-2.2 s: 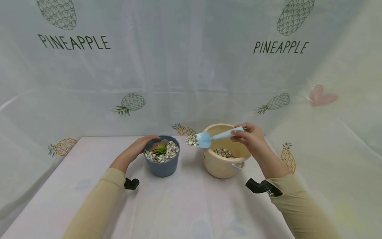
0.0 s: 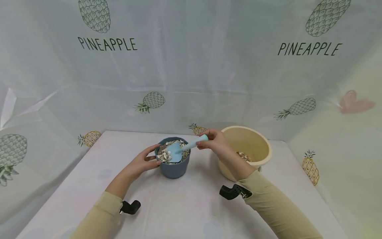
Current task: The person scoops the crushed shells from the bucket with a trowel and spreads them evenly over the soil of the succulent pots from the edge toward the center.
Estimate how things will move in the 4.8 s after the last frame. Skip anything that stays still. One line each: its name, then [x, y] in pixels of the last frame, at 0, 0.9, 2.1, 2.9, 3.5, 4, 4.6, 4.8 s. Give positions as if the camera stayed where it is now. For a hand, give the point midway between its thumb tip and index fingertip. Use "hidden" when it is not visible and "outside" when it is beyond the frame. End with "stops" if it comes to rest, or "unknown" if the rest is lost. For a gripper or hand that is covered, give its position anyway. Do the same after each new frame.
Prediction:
light blue trowel: [183, 149] [180, 145] [199, 143] [246, 139] [249, 145] [250, 145] [245, 147] [244, 147]
right hand: [199, 141] [194, 137] [219, 137] [273, 135] [262, 137] [256, 138] [251, 142] [250, 142]

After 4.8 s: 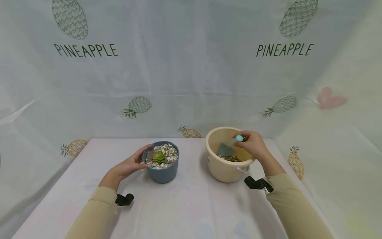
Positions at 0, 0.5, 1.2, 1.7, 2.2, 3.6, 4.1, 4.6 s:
light blue trowel: [230, 147] [227, 150] [226, 152] [227, 153] [229, 153] [235, 144] [221, 137] [197, 140]
left hand: [150, 156] [150, 157] [151, 156] [150, 156] [151, 156] [152, 162] [151, 167] [152, 166]
right hand: [236, 141] [235, 144] [232, 143] [232, 142] [236, 139] [254, 129] [240, 123] [214, 127]

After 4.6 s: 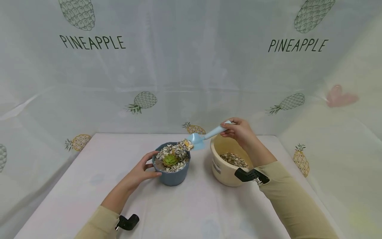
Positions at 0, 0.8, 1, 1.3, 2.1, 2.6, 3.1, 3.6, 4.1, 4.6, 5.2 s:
light blue trowel: [205, 137] [181, 146] [180, 146] [177, 146] [176, 148] [180, 148] [175, 144] [179, 141] [204, 133] [234, 136] hidden
right hand: [223, 124] [197, 132] [195, 131] [190, 130] [187, 134] [189, 133] [185, 129] [192, 127] [223, 122] [259, 128] unknown

